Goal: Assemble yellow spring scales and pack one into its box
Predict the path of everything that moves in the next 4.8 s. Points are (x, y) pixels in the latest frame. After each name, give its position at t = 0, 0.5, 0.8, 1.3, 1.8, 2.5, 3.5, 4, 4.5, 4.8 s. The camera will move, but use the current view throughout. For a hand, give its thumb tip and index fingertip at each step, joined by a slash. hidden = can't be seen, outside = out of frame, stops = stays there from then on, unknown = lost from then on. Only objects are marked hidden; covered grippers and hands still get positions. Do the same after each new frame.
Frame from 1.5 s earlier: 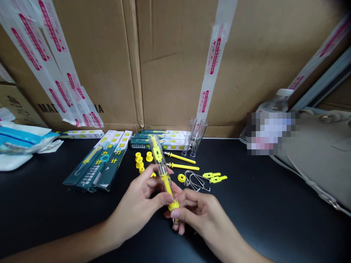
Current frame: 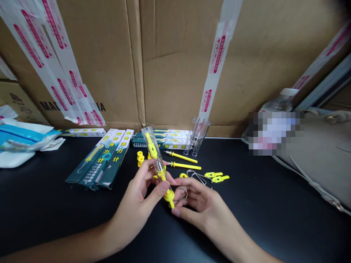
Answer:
clear spring scale tube with yellow rod: (158, 164) (156, 165) (150, 161) (151, 162) (149, 162) (154, 163) (161, 165) (155, 164) (187, 181) (185, 188)
metal hook: (184, 193) (184, 196) (178, 193) (173, 197) (174, 195) (166, 209) (161, 213) hidden hidden hidden
left hand: (170, 177)/(167, 166) (171, 179)/(169, 169) (167, 174)/(163, 165) (165, 168)/(159, 162) (161, 166)/(158, 164) (163, 171)/(161, 164) (172, 179)/(173, 166) (164, 174)/(163, 173) (170, 205)/(181, 191) (156, 199)/(170, 185)
right hand: (169, 212)/(170, 187) (177, 197)/(180, 196) (177, 195)/(178, 197) (181, 188)/(176, 185) (181, 183)/(176, 184) (169, 205)/(168, 200) (174, 199)/(191, 222) (181, 193)/(195, 217) (207, 174)/(207, 148) (204, 190)/(205, 174)

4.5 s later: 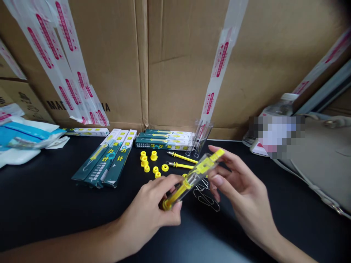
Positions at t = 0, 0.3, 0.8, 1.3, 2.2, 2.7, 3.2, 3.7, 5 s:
clear spring scale tube with yellow rod: (191, 180) (190, 187) (171, 187) (161, 175) (166, 191) (166, 191) (167, 187) (168, 189) (165, 194)
yellow flanged end cap: (154, 156) (154, 156) (154, 156) (154, 156) (200, 172) (200, 178) (199, 176) (198, 177) (191, 183)
left hand: (174, 204)/(185, 190) (160, 197)/(173, 184) (149, 191)/(153, 194) (146, 192)/(151, 196) (153, 201)/(157, 202) (154, 202)/(159, 200) (154, 199)/(156, 203) (156, 200)/(160, 197) (156, 200)/(159, 194)
right hand: (212, 173)/(211, 148) (209, 188)/(210, 173) (220, 171)/(198, 168) (162, 158)/(157, 152) (198, 175)/(196, 172) (197, 184)/(196, 177) (196, 180)/(196, 175) (198, 183)/(194, 174) (193, 190)/(190, 179)

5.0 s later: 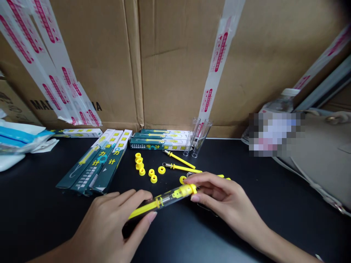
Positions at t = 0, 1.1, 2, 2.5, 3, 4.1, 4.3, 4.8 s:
clear spring scale tube with yellow rod: (160, 202) (150, 205) (151, 206) (150, 202) (149, 210) (154, 211) (152, 215) (150, 216)
yellow flanged end cap: (188, 190) (186, 195) (184, 199) (185, 192) (184, 192) (187, 195) (185, 200) (183, 202)
left hand: (150, 210)/(154, 202) (141, 204)/(149, 198) (148, 199)/(153, 206) (129, 190)/(158, 195) (138, 190)/(160, 197) (154, 218)/(161, 202) (152, 218)/(160, 204) (146, 220)/(158, 206)
right hand: (191, 197)/(187, 185) (188, 207)/(187, 189) (188, 205)/(185, 188) (190, 199)/(188, 185) (189, 197)/(184, 181) (190, 198)/(186, 185) (189, 204)/(185, 192) (186, 206)/(182, 194)

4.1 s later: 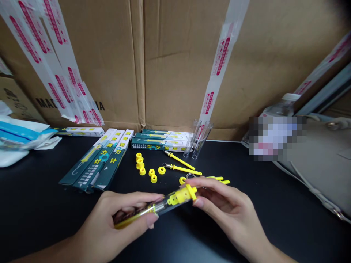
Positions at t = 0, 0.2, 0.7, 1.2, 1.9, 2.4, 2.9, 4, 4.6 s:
clear spring scale tube with yellow rod: (154, 209) (151, 213) (150, 214) (153, 214) (152, 216) (152, 213) (144, 187) (150, 199) (150, 206)
yellow flanged end cap: (186, 194) (184, 199) (182, 201) (186, 200) (182, 204) (186, 197) (169, 165) (182, 184) (183, 191)
small yellow round nut: (154, 179) (154, 179) (154, 179) (154, 179) (154, 179) (154, 179) hidden (193, 181) (192, 188)
left hand: (154, 217)/(161, 201) (152, 216)/(160, 203) (146, 217)/(158, 204) (151, 216)/(162, 205) (143, 220)/(156, 209) (151, 215)/(162, 205) (138, 190)/(146, 185) (150, 207)/(152, 201) (148, 210)/(154, 204)
right hand: (189, 198)/(186, 185) (188, 203)/(185, 192) (185, 206)/(182, 193) (191, 207)/(188, 193) (186, 208)/(181, 202) (190, 204)/(185, 187) (181, 180)/(180, 176) (197, 182)/(189, 177) (194, 187)/(186, 182)

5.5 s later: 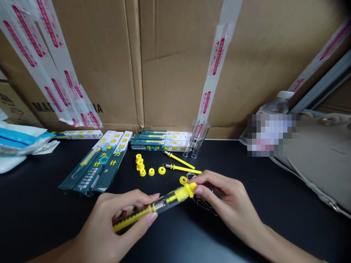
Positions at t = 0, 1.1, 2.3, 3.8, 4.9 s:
right hand: (191, 185)/(189, 189) (188, 192)/(186, 179) (189, 184)/(186, 186) (189, 190)/(184, 172) (187, 193)/(186, 185)

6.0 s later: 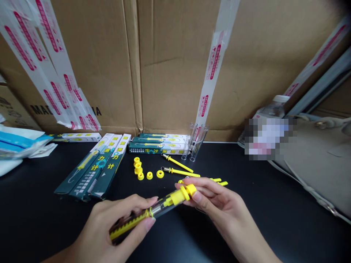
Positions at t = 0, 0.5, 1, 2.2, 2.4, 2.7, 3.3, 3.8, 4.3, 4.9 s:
left hand: (149, 216)/(157, 203) (150, 217)/(158, 203) (150, 215)/(158, 202) (151, 215)/(156, 202) (151, 213)/(156, 202) (151, 217)/(156, 203) (137, 221)/(147, 200) (131, 220)/(148, 199) (144, 207)/(155, 201) (151, 219)/(162, 193)
right hand: (190, 189)/(183, 183) (182, 202)/(181, 183) (184, 199)/(182, 178) (184, 198)/(184, 179) (183, 201)/(190, 192) (184, 198)/(183, 175) (183, 197)/(190, 192) (182, 202)/(186, 191) (181, 203)/(181, 189) (185, 196)/(180, 184)

